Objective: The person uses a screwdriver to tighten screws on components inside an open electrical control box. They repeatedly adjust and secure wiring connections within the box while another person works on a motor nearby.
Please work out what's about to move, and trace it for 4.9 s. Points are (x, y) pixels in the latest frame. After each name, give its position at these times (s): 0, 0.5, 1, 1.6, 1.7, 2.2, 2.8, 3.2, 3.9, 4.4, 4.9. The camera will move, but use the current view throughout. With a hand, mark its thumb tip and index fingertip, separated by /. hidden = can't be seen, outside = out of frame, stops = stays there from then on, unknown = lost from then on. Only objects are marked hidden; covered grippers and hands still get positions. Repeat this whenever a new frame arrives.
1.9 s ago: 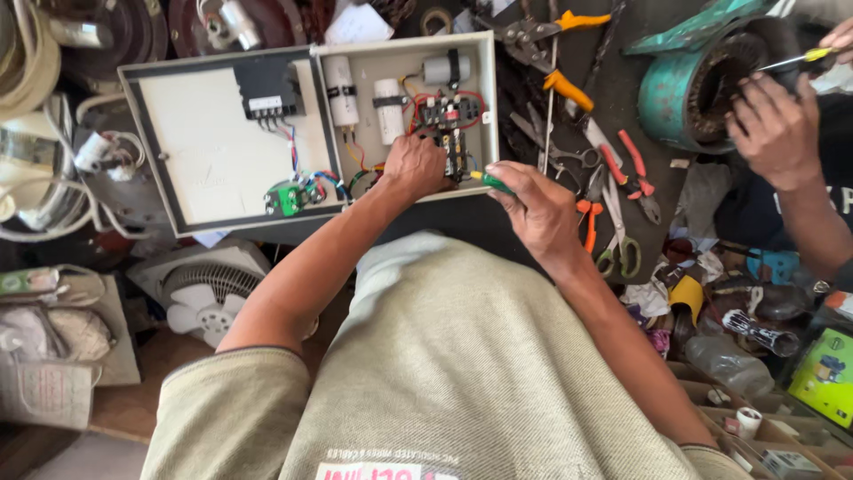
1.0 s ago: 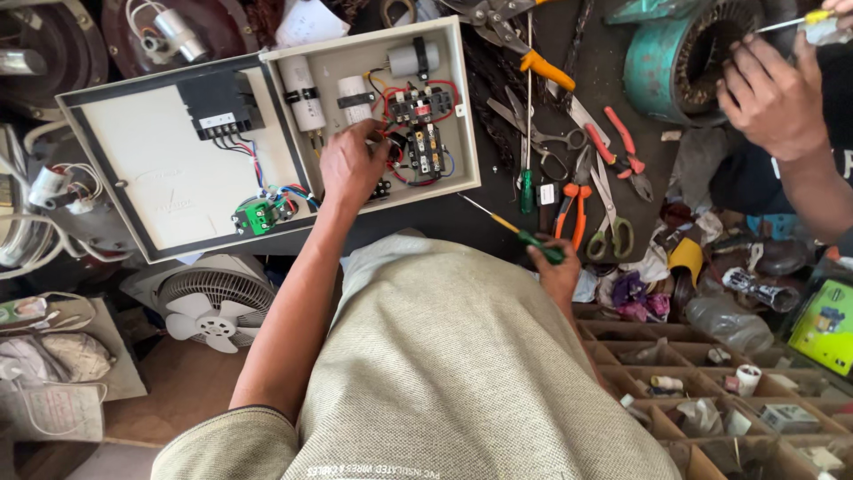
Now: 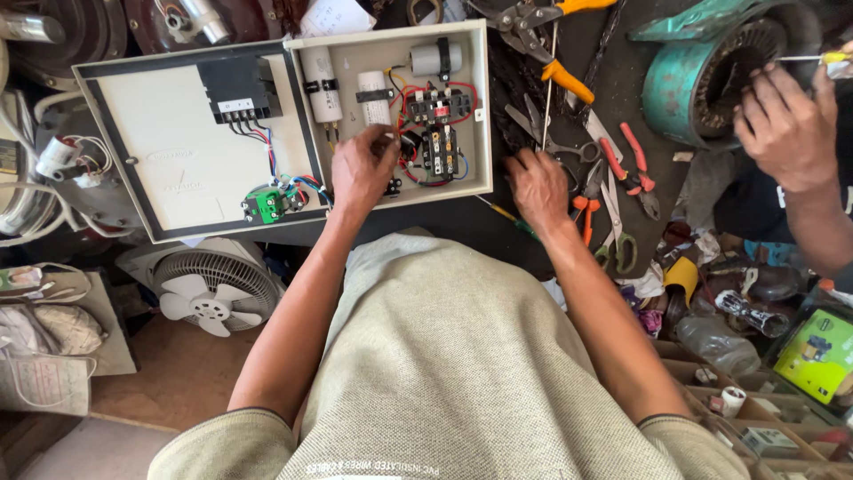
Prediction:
green-handled screwdriver with yellow collar: (514, 220) (514, 220) (514, 220) (514, 220) (514, 220) (515, 221) (576, 191) (502, 141) (496, 132) (483, 124) (483, 119)
left hand: (395, 143)/(392, 132) (391, 138)/(393, 128) (450, 166)/(469, 176) (441, 174)/(429, 63) (438, 175)/(435, 69) (438, 169)/(432, 68) (434, 157)/(423, 55) (434, 156)/(423, 55) (438, 157)/(422, 53) (439, 157)/(422, 53) (438, 144)/(419, 54)
right hand: (513, 169)/(510, 162) (507, 180)/(510, 170) (464, 208)/(467, 196) (514, 221)/(512, 194) (518, 218)/(510, 194) (519, 222)/(513, 207) (587, 202)/(603, 186) (501, 159)/(507, 147) (488, 150)/(492, 139) (479, 147)/(474, 133) (466, 129)/(481, 117)

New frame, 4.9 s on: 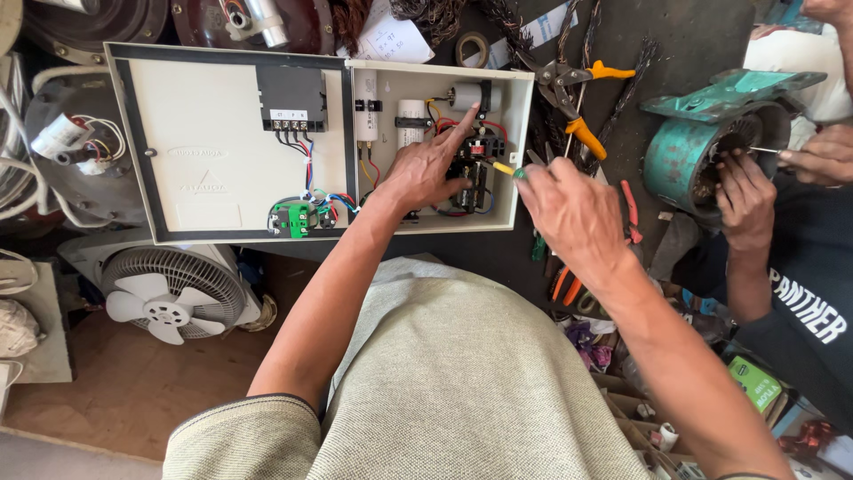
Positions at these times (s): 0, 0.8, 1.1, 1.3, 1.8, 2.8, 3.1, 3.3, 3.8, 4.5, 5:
green-handled screwdriver with yellow collar: (514, 172) (510, 173) (508, 173) (505, 170) (507, 167) (498, 168) (504, 169) (522, 182) (520, 205) (506, 195) (488, 186)
left hand: (464, 186)/(471, 103) (458, 162)/(469, 102) stops
right hand: (518, 185)/(534, 177) (519, 186)/(542, 192) (533, 187)/(539, 191) (526, 191)/(524, 183) (527, 186)/(523, 166) (517, 187)/(521, 182) (527, 186)/(531, 186) (547, 203)/(537, 188) (537, 226)/(532, 211) (520, 223)/(524, 215) (500, 219)/(513, 212)

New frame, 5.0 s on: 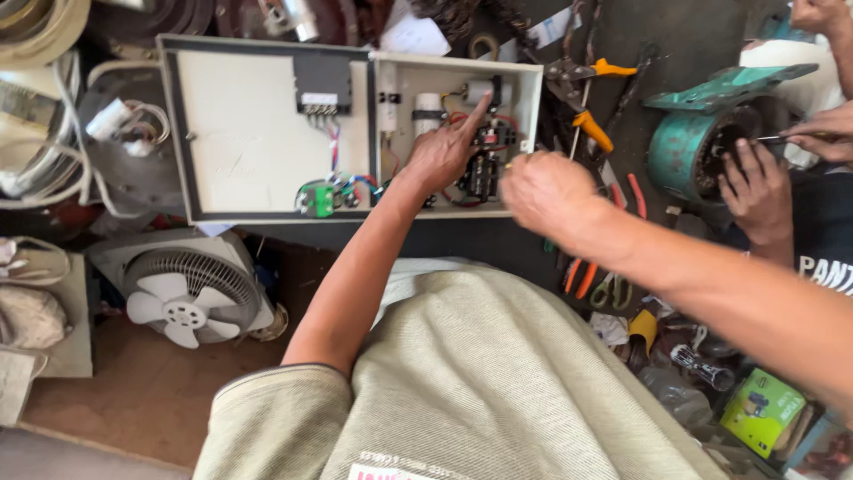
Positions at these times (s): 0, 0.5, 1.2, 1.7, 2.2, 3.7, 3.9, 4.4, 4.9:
green-handled screwdriver with yellow collar: (509, 165) (507, 171) (543, 186) (517, 236) hidden hidden hidden hidden hidden
left hand: (475, 148)/(483, 89) (474, 148)/(482, 87) (459, 150)/(470, 96) (439, 174)/(455, 152) (473, 178)/(475, 128) (469, 176)/(472, 109) (464, 167)/(469, 108) (465, 164)/(470, 138) (465, 160)/(470, 136)
right hand: (520, 197)/(533, 189) (528, 184)/(529, 184) (559, 220)/(556, 192) (508, 249)/(518, 231) (522, 198)/(528, 173) (506, 143)/(488, 85) (499, 139)/(485, 91) (493, 135)/(483, 98) (488, 141)/(483, 104)

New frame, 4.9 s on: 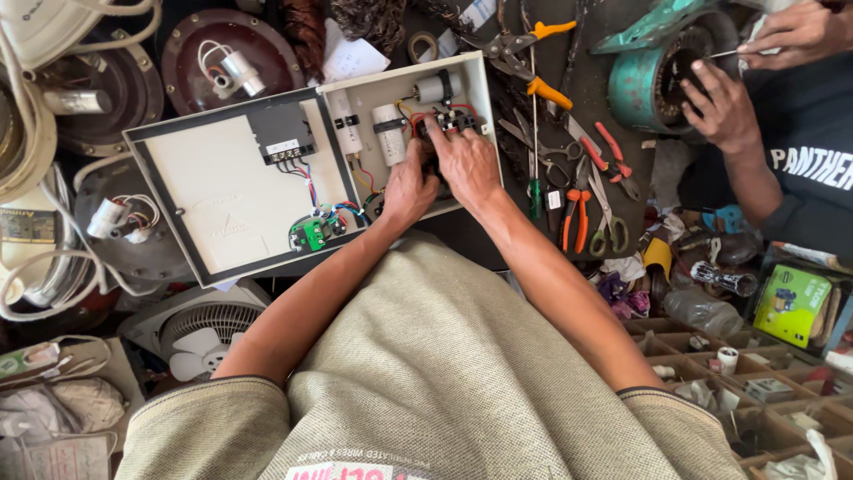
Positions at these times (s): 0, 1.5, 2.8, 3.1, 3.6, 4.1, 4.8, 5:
green-handled screwdriver with yellow collar: hidden (507, 224) (504, 202) (505, 199) (503, 189) (502, 135) (489, 124) (491, 136)
left hand: (430, 171)/(427, 147) (431, 175)/(435, 146) (435, 173)/(447, 147) (433, 172)/(446, 149) (434, 171)/(445, 145) (435, 170)/(445, 139) (437, 178)/(448, 148) (437, 176)/(443, 149)
right hand: (448, 146)/(431, 112) (503, 244)/(521, 218) (509, 217)/(519, 201) (511, 214)/(520, 198) (506, 200)/(518, 184) (496, 137)/(509, 110) (479, 130)/(495, 96) (481, 142)/(488, 101)

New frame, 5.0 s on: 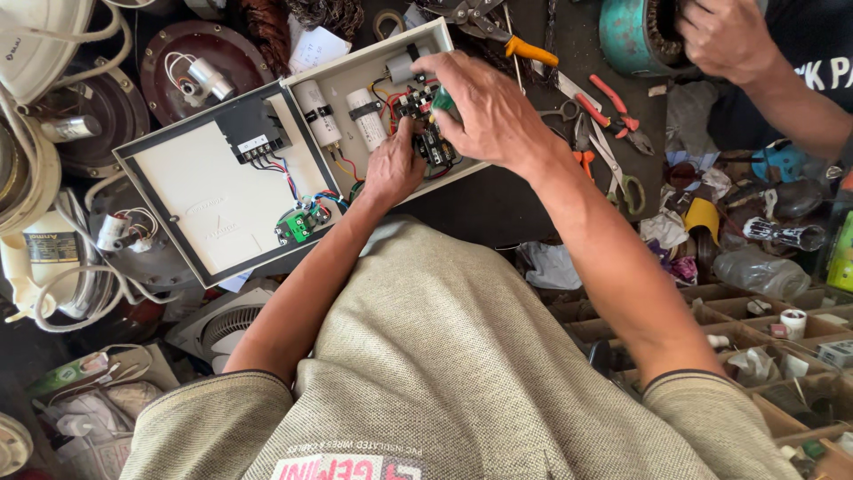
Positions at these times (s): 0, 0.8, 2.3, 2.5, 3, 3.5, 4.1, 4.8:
green-handled screwdriver with yellow collar: (440, 103) (436, 122) (443, 115) (442, 116) (439, 114) (446, 112) stops
left hand: (415, 156)/(416, 127) (420, 157)/(421, 156) stops
right hand: (432, 111)/(426, 65) (435, 127)/(423, 77) (440, 112)/(429, 68) (431, 123)/(418, 77) (452, 118)/(425, 78) (446, 115)/(434, 65) (442, 121)/(433, 75) (443, 127)/(424, 75)

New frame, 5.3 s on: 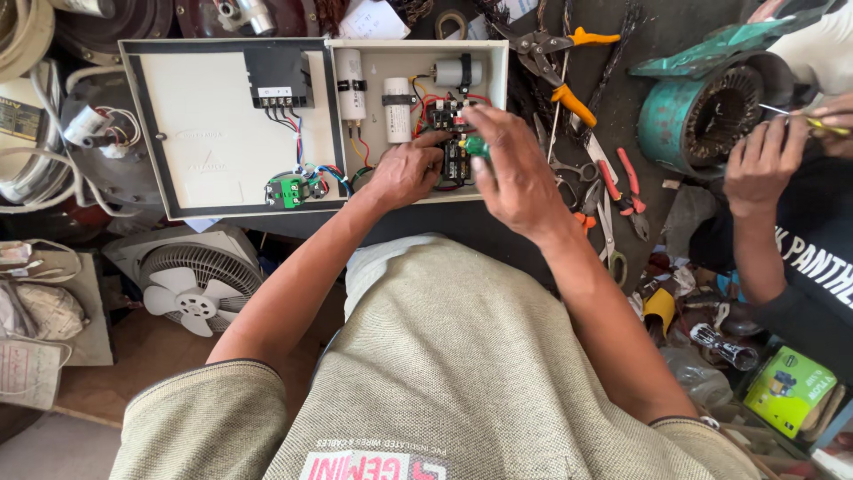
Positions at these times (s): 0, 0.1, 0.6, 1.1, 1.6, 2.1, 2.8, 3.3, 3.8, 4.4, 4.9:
green-handled screwdriver with yellow collar: (473, 145) (476, 143) (480, 139) (464, 133) (449, 137) (457, 134) (478, 141) (478, 138) (475, 134) (471, 139) (468, 134)
left hand: (436, 166)/(438, 164) (434, 170)/(436, 168) (436, 167)/(437, 167) (434, 162)/(435, 166) (436, 158)/(440, 160) (433, 158)/(438, 160) (436, 156)/(440, 158) (431, 162)/(439, 160) (428, 162)/(435, 160) (423, 209)/(426, 181) (422, 189)/(429, 167)
right hand: (476, 158)/(477, 115) (479, 152)/(475, 106) (470, 149)/(460, 116) (479, 149)/(489, 136) (474, 147)/(488, 143) (476, 134)/(477, 137) (504, 144)/(503, 149) (503, 137)/(510, 142) (491, 134)/(504, 141) (480, 157)/(497, 153) (484, 154)/(493, 153)

